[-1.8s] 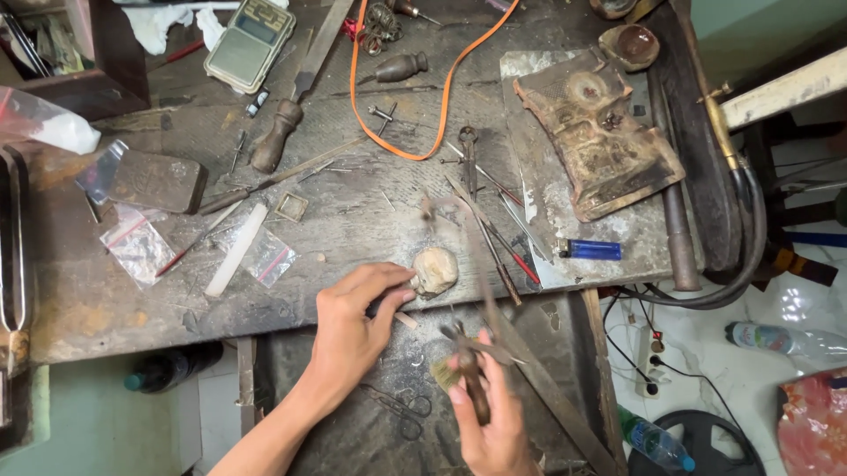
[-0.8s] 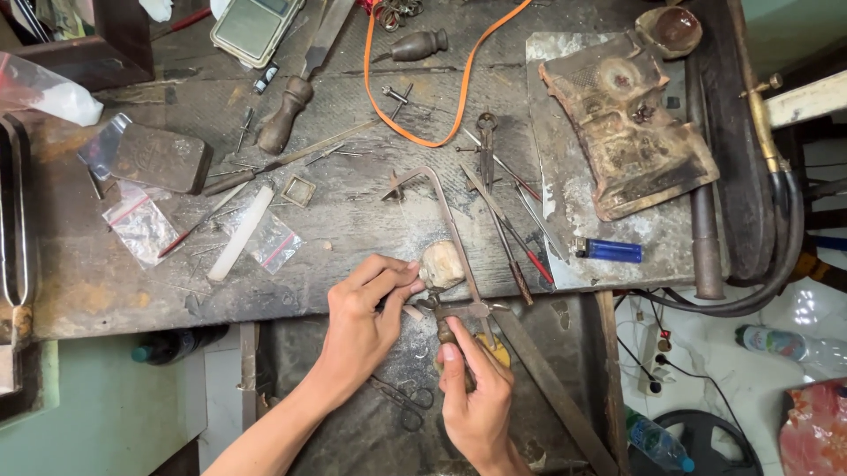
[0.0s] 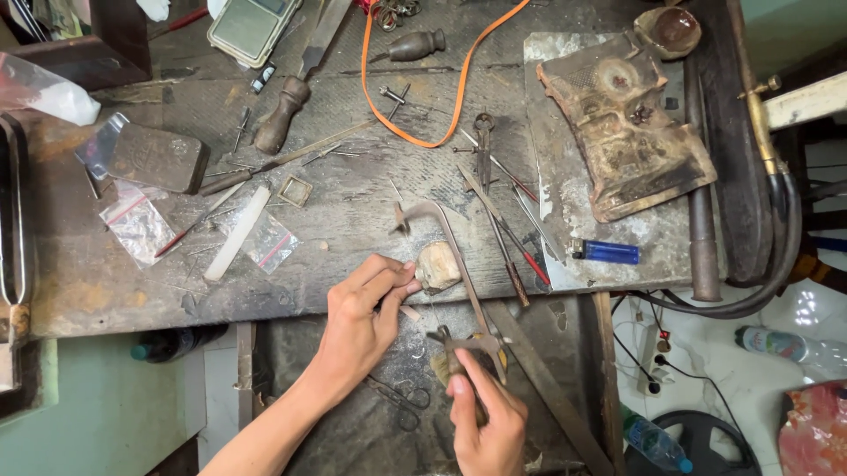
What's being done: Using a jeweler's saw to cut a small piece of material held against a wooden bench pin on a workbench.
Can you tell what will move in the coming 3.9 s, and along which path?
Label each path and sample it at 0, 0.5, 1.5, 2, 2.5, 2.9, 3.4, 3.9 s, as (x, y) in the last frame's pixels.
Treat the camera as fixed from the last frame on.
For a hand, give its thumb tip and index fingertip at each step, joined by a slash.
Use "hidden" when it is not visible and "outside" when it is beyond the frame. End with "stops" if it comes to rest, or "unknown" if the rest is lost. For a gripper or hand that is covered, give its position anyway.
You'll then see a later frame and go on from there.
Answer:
left hand: (410, 281)/(415, 281) (411, 281)/(415, 282) (409, 281)/(403, 300) (409, 280)/(398, 301) (412, 281)/(404, 299) (406, 282)/(412, 284) stops
right hand: (458, 380)/(456, 348) (462, 384)/(458, 351) (469, 392)/(466, 356) (465, 380)/(461, 345) (465, 395)/(463, 359) (469, 398)/(467, 365) (461, 388)/(459, 352) (467, 397)/(466, 361)

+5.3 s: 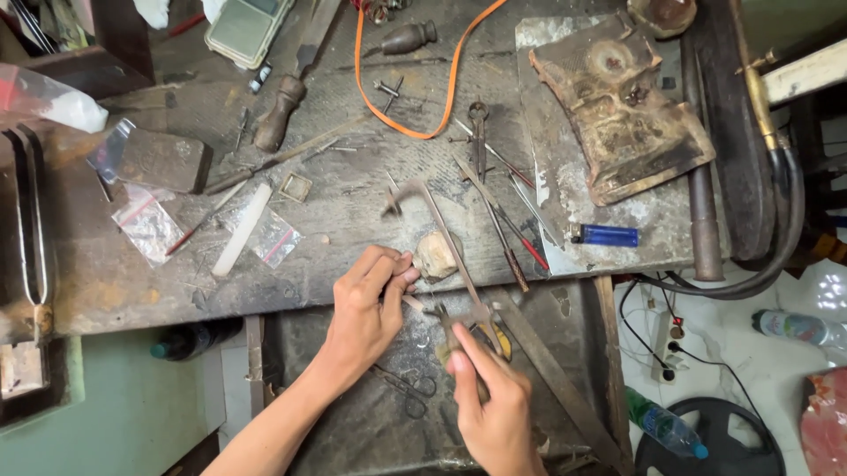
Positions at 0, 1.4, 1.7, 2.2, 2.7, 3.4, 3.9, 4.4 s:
jeweler's saw with wooden handle: (470, 287) (473, 300) (476, 307) (467, 279) (476, 314) (475, 311) (471, 316) (551, 300)
left hand: (406, 269)/(402, 284) (405, 270)/(406, 281) (407, 270)/(402, 285) (407, 269)/(405, 282) (406, 269)/(406, 280) (407, 269)/(404, 285) (408, 269)/(406, 283) (412, 278)/(405, 261)
right hand: (459, 367)/(458, 333) (465, 374)/(462, 342) (468, 381)/(465, 347) (456, 365)/(454, 330) (463, 385)/(463, 353) (460, 379)/(459, 349) (454, 385)/(455, 356) (503, 368)/(512, 341)

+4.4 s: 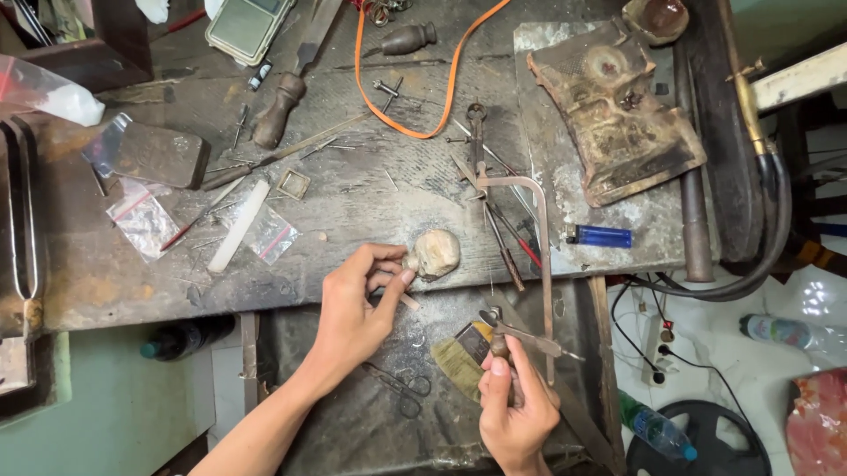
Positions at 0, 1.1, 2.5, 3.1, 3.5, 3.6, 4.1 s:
jeweler's saw with wooden handle: (547, 299) (533, 306) (524, 311) (529, 313) (524, 316) (503, 316) (443, 329)
white wax stick: (240, 226) (240, 226) (240, 226) (246, 222) (245, 219) (306, 249) (399, 338)
small silver ring: (410, 263) (386, 265) stops
left hand: (409, 276)/(403, 259) (437, 351)/(458, 326) (419, 330)/(436, 309) (259, 231)/(251, 208) (247, 241)/(244, 216) (301, 267)/(302, 238) (388, 330)/(411, 302)
right hand: (498, 366)/(507, 339) (486, 370)/(501, 346) (481, 373)/(500, 355) (482, 374)/(503, 358) (476, 380)/(495, 359) (465, 388)/(481, 364) (450, 390)/(459, 370)

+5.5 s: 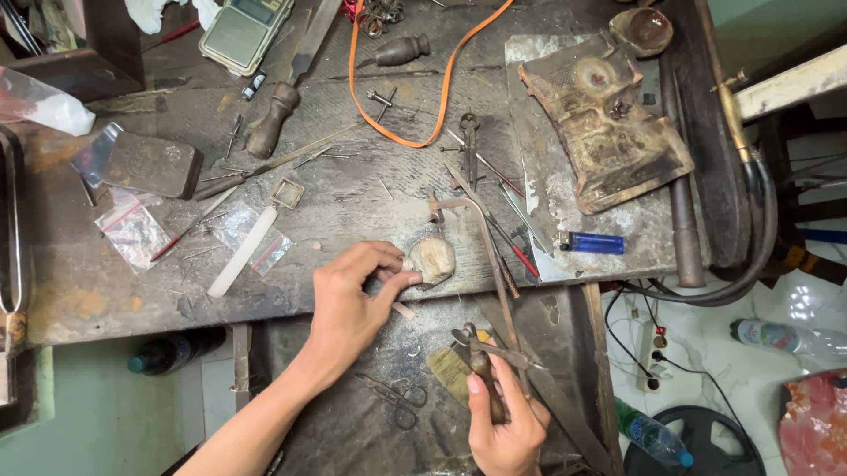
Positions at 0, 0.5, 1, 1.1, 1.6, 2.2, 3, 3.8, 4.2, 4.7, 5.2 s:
jeweler's saw with wooden handle: (507, 313) (466, 295) (451, 287) (451, 287) (463, 307) (464, 304) (468, 299) (460, 293) (463, 314) (466, 311) (460, 295)
left hand: (419, 276)/(402, 273) (404, 275)/(405, 269) stops
right hand: (473, 380)/(493, 359) (452, 365)/(458, 336) (436, 356)/(442, 329) (435, 356)/(442, 330) (451, 383)/(452, 351) (456, 381)/(452, 348) (460, 382)/(459, 347) (446, 376)/(448, 341) (445, 385)/(446, 354) (454, 390)/(454, 358) (447, 370)/(448, 337)

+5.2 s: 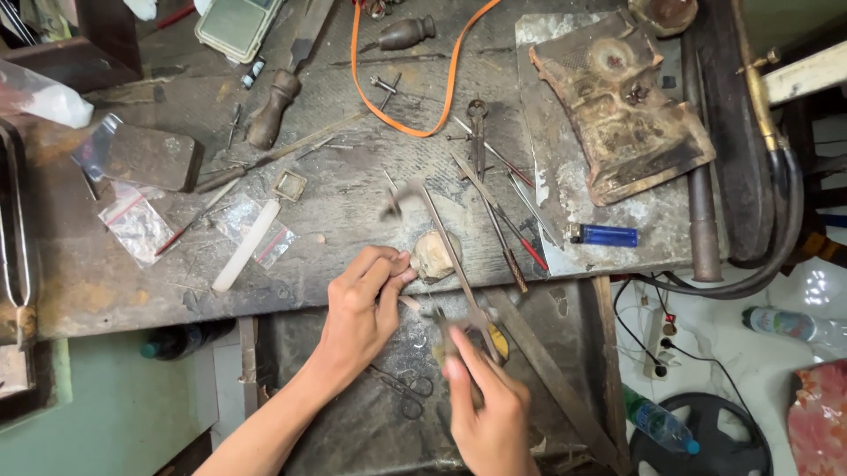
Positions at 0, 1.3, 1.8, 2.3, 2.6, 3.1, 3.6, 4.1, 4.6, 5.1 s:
jeweler's saw with wooden handle: (467, 291) (475, 306) (472, 305) (466, 291) (472, 297) (468, 299) (476, 310) (479, 317) (466, 294) (469, 311)
right hand: (454, 367)/(455, 334) (457, 386)/(458, 354) (462, 383)/(462, 348) (455, 368)/(456, 334) (458, 375)/(459, 340) (453, 379)/(456, 343) (457, 385)/(460, 350) (463, 392)/(462, 362) (454, 371)/(454, 339) (455, 384)/(457, 352)

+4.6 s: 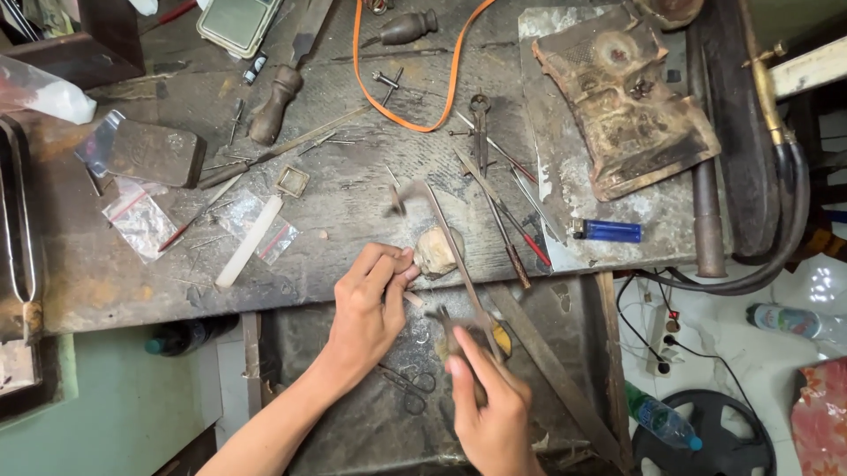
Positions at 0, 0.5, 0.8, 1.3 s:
jeweler's saw with wooden handle: (468, 288) (471, 305) (470, 304) (486, 309)
right hand: (457, 365)/(457, 333) (458, 378)/(460, 346) (454, 377)/(457, 345) (473, 385)/(478, 356)

